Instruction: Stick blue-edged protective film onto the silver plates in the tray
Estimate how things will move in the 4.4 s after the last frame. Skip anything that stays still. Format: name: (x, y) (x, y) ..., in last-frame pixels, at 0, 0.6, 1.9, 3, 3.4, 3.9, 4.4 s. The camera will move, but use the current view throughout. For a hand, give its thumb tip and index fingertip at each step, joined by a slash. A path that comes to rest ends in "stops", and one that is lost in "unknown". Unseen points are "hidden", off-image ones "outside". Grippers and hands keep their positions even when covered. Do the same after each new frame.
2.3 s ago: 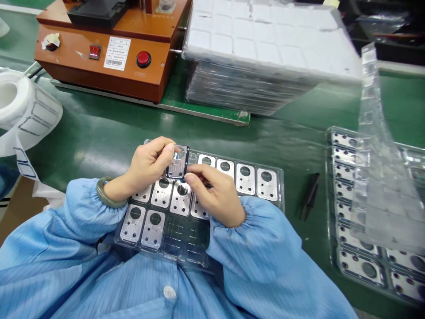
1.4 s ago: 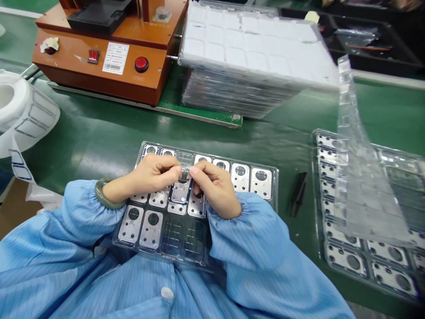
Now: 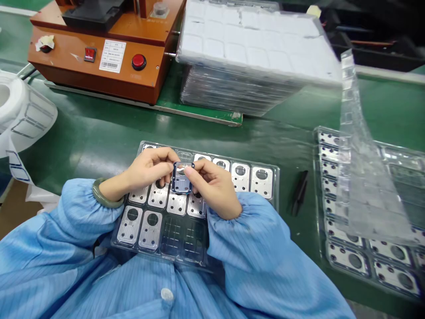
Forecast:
silver plate with blue-edged film: (181, 178) (183, 176) (183, 171) stops
left hand: (173, 169)/(177, 167) (175, 169)/(174, 167) (180, 160)/(178, 162) (175, 149)/(175, 158) (169, 141)/(164, 158) (177, 152)/(168, 152) (73, 203)/(76, 206)
right hand: (184, 169)/(188, 176) (185, 165)/(190, 173) (187, 163)/(192, 172) (188, 162)/(194, 172) (187, 161)/(194, 171) (185, 161)/(191, 169) (183, 162)/(189, 167)

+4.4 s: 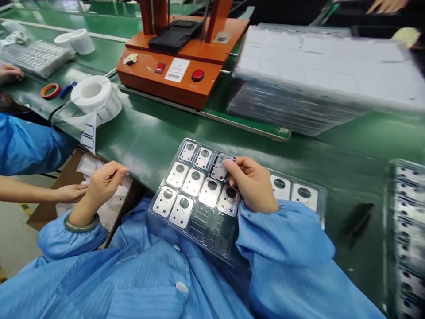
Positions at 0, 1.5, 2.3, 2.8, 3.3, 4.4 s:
left hand: (126, 172)/(126, 176) (220, 154)/(210, 162) (218, 159)/(211, 160) (218, 161)/(211, 161) (216, 161)/(210, 161) (219, 160)/(212, 163)

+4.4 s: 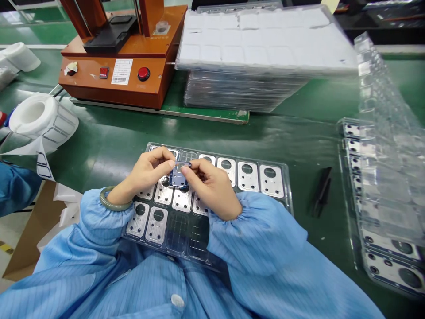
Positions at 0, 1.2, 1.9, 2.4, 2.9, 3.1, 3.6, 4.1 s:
silver plate with blue-edged film: (179, 172) (181, 176) (183, 165) (184, 165) (187, 166) (186, 167) (181, 168) (175, 164)
left hand: (177, 162)/(173, 166) (172, 162)/(177, 163) (176, 171)/(181, 166) (177, 171)/(185, 169) (179, 171)/(187, 165) (177, 171)/(187, 166) (184, 180)/(179, 170) (183, 178)/(174, 167)
right hand: (182, 169)/(184, 173) (182, 169)/(184, 174) (188, 170)/(183, 168) (192, 170)/(186, 161) (191, 169)/(186, 161) (191, 169)/(185, 159) (184, 168)/(182, 151) (191, 167)/(184, 168)

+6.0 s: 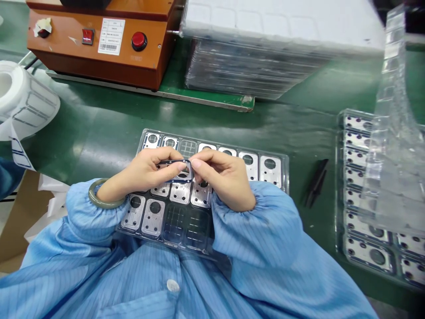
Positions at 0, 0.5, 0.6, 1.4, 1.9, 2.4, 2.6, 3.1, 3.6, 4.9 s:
silver plate with blue-edged film: (175, 169) (175, 169) (176, 169) (175, 170) (175, 171) (175, 170) (175, 169) (194, 154) (197, 156) (183, 151)
left hand: (184, 166)/(182, 168) (184, 167)/(182, 169) (184, 167)/(182, 169) (183, 168)/(179, 171) (183, 168)/(180, 171) (182, 167)/(179, 170) (183, 166)/(179, 169) (184, 161)/(183, 146) (182, 164)/(182, 156) (30, 184)/(27, 183)
right hand: (189, 160)/(188, 165) (189, 162)/(189, 167) (189, 163)/(189, 168) (187, 164)/(188, 169) (187, 164)/(189, 170) (188, 163)/(189, 169) (187, 167)/(188, 166) (206, 146)/(208, 149) (205, 141)/(201, 141) (190, 149)/(191, 144)

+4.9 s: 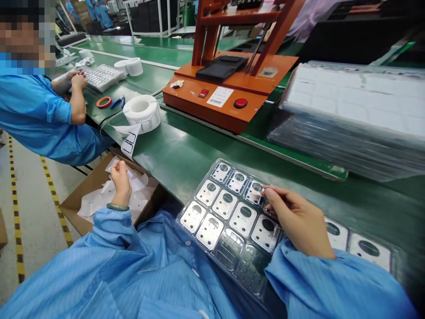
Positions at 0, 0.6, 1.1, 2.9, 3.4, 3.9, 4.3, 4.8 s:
blue-edged protective film: hidden hidden hidden (114, 172) (106, 167) (87, 165) (65, 162) (216, 169)
white backing strip of film roll: (129, 141) (129, 141) (129, 141) (122, 152) (111, 155) (120, 148) (127, 143) (127, 143)
left hand: (123, 162)/(120, 160) (133, 174)/(135, 176) (127, 166)/(137, 164) (112, 173)/(109, 177) (103, 171)/(101, 175) unknown

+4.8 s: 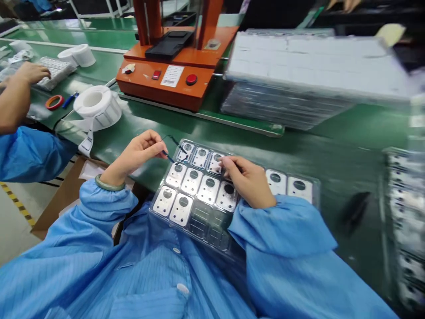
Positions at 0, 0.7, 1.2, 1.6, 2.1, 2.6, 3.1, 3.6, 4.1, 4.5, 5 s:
blue-edged protective film: (174, 149) (226, 154) (227, 151) (237, 147) (233, 149) (247, 163) (240, 171) stops
left hand: (164, 146)/(159, 146) (226, 145)/(219, 143) (224, 145)/(219, 142) (228, 143)/(221, 143) (227, 148)/(219, 152) (240, 164)/(231, 166) (233, 171)/(228, 173) stops
right hand: (225, 159)/(219, 161) (235, 157)/(232, 158) (234, 159)/(232, 163) (245, 154)/(242, 159) (243, 153)/(241, 157) (252, 172)/(249, 175) (248, 177)/(247, 185) stops

